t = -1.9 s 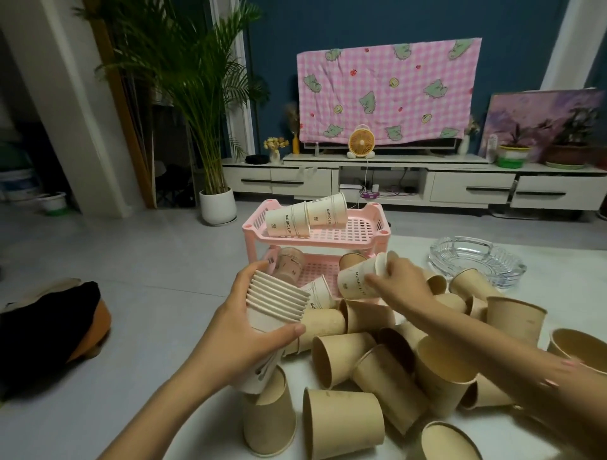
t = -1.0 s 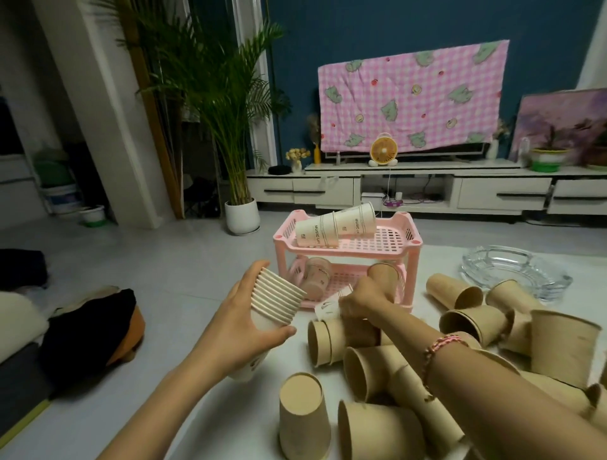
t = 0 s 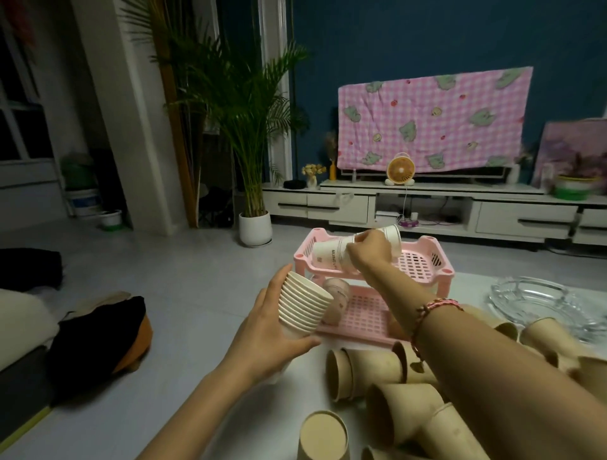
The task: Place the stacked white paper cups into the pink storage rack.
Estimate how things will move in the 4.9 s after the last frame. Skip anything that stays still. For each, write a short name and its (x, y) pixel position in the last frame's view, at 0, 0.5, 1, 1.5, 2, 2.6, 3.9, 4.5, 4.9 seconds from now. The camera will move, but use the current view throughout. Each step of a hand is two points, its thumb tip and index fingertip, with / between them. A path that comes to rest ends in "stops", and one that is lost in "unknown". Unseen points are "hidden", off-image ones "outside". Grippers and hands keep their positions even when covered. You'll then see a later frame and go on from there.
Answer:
stack of white paper cups: (296, 318) (308, 318) (319, 298) (322, 289) (432, 398) outside (418, 208) (329, 221) (329, 222)
white paper cup: (333, 253) (320, 291) hidden hidden hidden hidden hidden hidden hidden
white paper cup: (389, 240) (389, 240) (377, 243) (382, 231) (502, 372) hidden hidden hidden hidden
stack of white paper cups: hidden hidden hidden hidden hidden hidden (537, 199) (363, 224) (362, 225)
left hand: (326, 339)/(294, 258) (333, 344)/(302, 252) (345, 323)/(309, 247) (348, 313)/(317, 248) (477, 452)/(435, 293) outside (441, 206)/(398, 175) (346, 223)/(315, 200) (328, 216)/(299, 198)
right hand: (350, 242)/(357, 238) (315, 281)/(307, 284) (386, 241)/(416, 231) (396, 232)/(391, 229) (484, 337)/(444, 348) outside (503, 208)/(539, 176) (345, 229)/(374, 208) (378, 249)/(390, 224)

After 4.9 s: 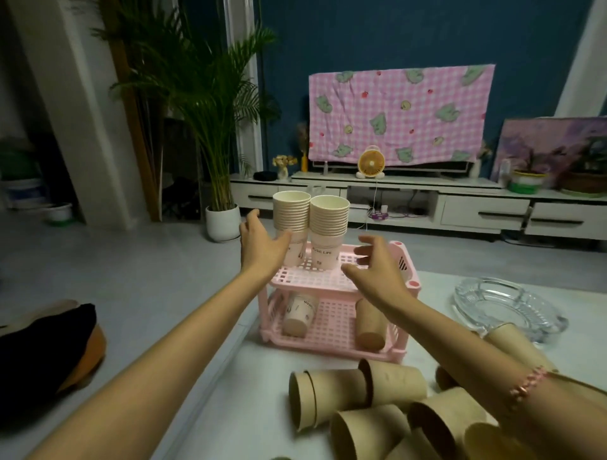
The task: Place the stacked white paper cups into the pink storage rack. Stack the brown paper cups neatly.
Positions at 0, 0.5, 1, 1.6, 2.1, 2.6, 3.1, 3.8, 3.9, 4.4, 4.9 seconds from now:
white paper cup: (300, 314) (300, 314) (312, 323) (343, 169) (335, 169) (330, 197) (331, 203) hidden hidden hidden hidden
left hand: (290, 227)/(258, 206) (289, 329)/(294, 309) (298, 308)/(288, 296) (297, 190)/(294, 177) (310, 197)/(307, 185) (314, 207)/(307, 174) (318, 224)/(315, 196) outside outside outside outside
right hand: (344, 264)/(356, 235) (298, 316)/(315, 309) (302, 323)/(319, 311) (328, 173)/(353, 150) (332, 188)/(345, 193) (337, 208)/(336, 199) (365, 226)/(354, 201) outside unknown

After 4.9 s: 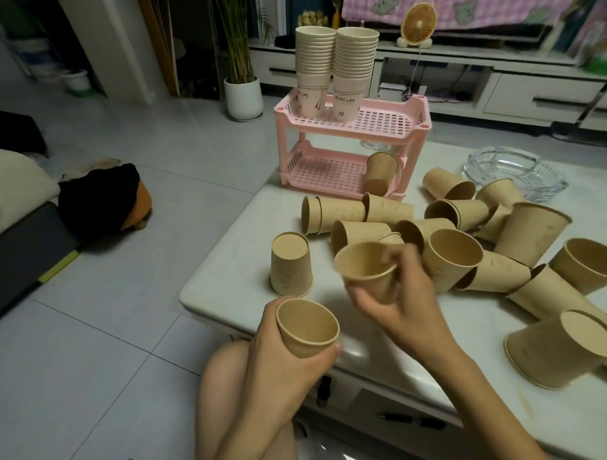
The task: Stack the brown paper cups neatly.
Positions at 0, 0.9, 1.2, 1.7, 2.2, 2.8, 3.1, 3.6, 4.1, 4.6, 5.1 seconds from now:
brown paper cup: (307, 338) (248, 342) (239, 336) (316, 354) (333, 346) (339, 327) (348, 329) (336, 326) (317, 324) (334, 320) (336, 319)
brown paper cup: (368, 270) (247, 302) (239, 299) hidden hidden hidden hidden hidden hidden hidden hidden
brown paper cup: (291, 265) (291, 265) (290, 253) (329, 330) (346, 318) hidden hidden hidden hidden hidden hidden
brown paper cup: (393, 241) (393, 241) (393, 241) (393, 241) (383, 259) (350, 290) (360, 293) hidden hidden hidden hidden
brown paper cup: (451, 258) (451, 258) (451, 258) (451, 258) (451, 258) (451, 258) (438, 257) (350, 290) (329, 287) hidden hidden
brown paper cup: (358, 235) (358, 235) (358, 235) (358, 235) (358, 235) (358, 235) (358, 235) (358, 235) (353, 221) (348, 282) (350, 280)
brown paper cup: (422, 233) (422, 233) (422, 233) (422, 233) (422, 233) (422, 233) (422, 233) (422, 233) (422, 233) (410, 238) (403, 208)
left hand: (348, 353)/(308, 303) (285, 328)/(244, 296) (276, 326)/(232, 286) (356, 363)/(301, 267) (374, 365)/(344, 288) (379, 336)/(348, 263) (389, 339)/(352, 267) (374, 336)/(347, 268) (354, 330)/(318, 262) (371, 329)/(341, 261) (375, 326)/(337, 248)
right hand: (347, 288)/(373, 262) (278, 261)/(313, 228) (266, 267)/(297, 238) (281, 266)/(302, 284) (367, 255)/(379, 236) (362, 280)/(360, 299) (440, 265)/(441, 265) (362, 267)/(355, 277) (359, 231)/(364, 225) (404, 256)/(403, 231) (403, 227)/(407, 231)

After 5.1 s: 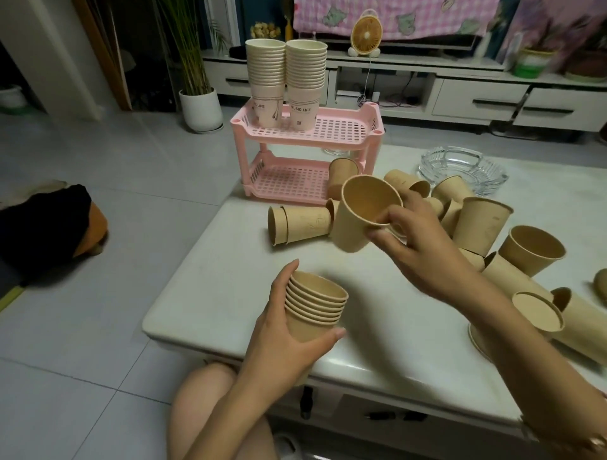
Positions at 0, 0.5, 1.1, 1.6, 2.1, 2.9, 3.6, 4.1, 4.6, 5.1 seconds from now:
brown paper cup: (307, 331) (285, 336) (251, 339) (288, 328) (290, 337) (385, 375) (445, 411) (492, 444) (499, 424) (485, 429)
brown paper cup: (363, 212) (292, 286) (263, 285) hidden hidden hidden hidden hidden hidden hidden
nested pair of brown paper cups: (299, 224) (299, 224) (288, 218) (298, 271) (309, 283) hidden hidden hidden hidden hidden
brown paper cup: (333, 212) (333, 212) (333, 212) (333, 212) (355, 239) (440, 327) (530, 361) hidden hidden hidden
brown paper cup: (526, 321) (526, 321) (526, 321) (526, 321) (526, 321) (526, 321) (508, 327) (575, 401) (559, 367) hidden
brown paper cup: (580, 324) (580, 324) (580, 324) (580, 324) (580, 324) (580, 324) (580, 324) (580, 324) (565, 323) (549, 335)
left hand: (346, 332)/(302, 259) (320, 334)/(288, 269) (291, 336)/(253, 265) (323, 327)/(274, 247) (329, 337)/(289, 265) (434, 385)/(398, 296) (491, 427)/(451, 335) outside/(501, 335) (557, 454)/(507, 336) (541, 452)/(490, 338)
right hand: (364, 231)/(368, 235) (297, 273)/(297, 290) (286, 215)/(282, 203) (296, 278)/(302, 272) (354, 249)/(344, 238) (416, 326)/(385, 329) (463, 343)/(491, 297) (519, 334)/(483, 344) (561, 343)/(569, 288) (559, 352)/(591, 335)

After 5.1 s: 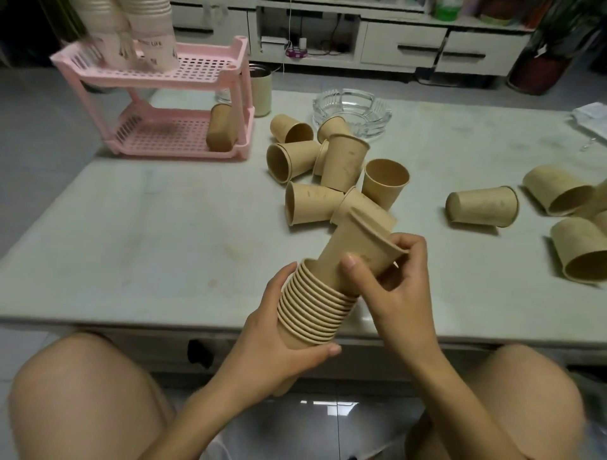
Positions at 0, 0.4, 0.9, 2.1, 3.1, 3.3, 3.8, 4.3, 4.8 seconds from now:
brown paper cup: (294, 341) (269, 330) (263, 331) (215, 319) (234, 315) (230, 319) (239, 332) (170, 242) (115, 172)
brown paper cup: (358, 251) (301, 255) (299, 259) hidden hidden hidden hidden hidden hidden
brown paper cup: (365, 211) (358, 215) (340, 244) (253, 242) hidden hidden hidden hidden hidden
brown paper cup: (314, 204) (314, 204) (314, 204) (297, 207) (276, 233) (281, 239) hidden hidden hidden
brown paper cup: (343, 162) (343, 162) (343, 162) (343, 162) (333, 236) (335, 235) (309, 257) (155, 157) (83, 96)
left hand: (343, 352)/(308, 261) (316, 336)/(276, 253) (310, 338)/(275, 255) (260, 321)/(225, 245) (287, 313)/(242, 241) (283, 325)/(240, 240) (294, 352)/(263, 241) (207, 230)/(157, 187) (147, 155)/(90, 130)
right hand: (340, 262)/(372, 244) (341, 234)/(367, 198) (323, 262)/(330, 192) (302, 210)/(282, 185) (331, 242)/(331, 201) (353, 223)/(343, 207) (294, 250)/(285, 235) (199, 183)/(189, 185) (217, 226)/(210, 219)

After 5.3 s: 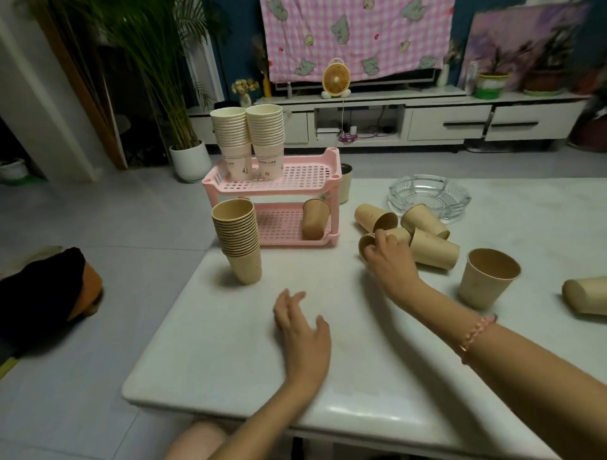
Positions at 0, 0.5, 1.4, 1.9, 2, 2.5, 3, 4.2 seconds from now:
nested pair of brown paper cups: (381, 244) (322, 279) (284, 284) (307, 278) (321, 283) (345, 293) (347, 293) (349, 294)
brown paper cup: (315, 218) (315, 218) (308, 225) (315, 244) (320, 258) (347, 270) hidden hidden
brown paper cup: (434, 249) (434, 249) (434, 249) (434, 249) (434, 249) (427, 256) (353, 250) (349, 273)
brown paper cup: (376, 218) (376, 218) (376, 218) (376, 218) (376, 218) (376, 218) (376, 218) (361, 249)
left hand: (316, 316)/(305, 292) (350, 281)/(309, 247) (302, 270)/(273, 249) (331, 280)/(288, 235) (346, 287)/(305, 236) (372, 292)/(342, 261) (377, 296)/(330, 241) (378, 293)/(336, 245)
right hand: (384, 256)/(379, 249) (329, 275)/(333, 279) (296, 208)/(297, 210) (324, 228)/(321, 241) (320, 252)/(324, 269) (414, 244)/(413, 227) (355, 251)/(363, 255) (378, 251)/(371, 229)

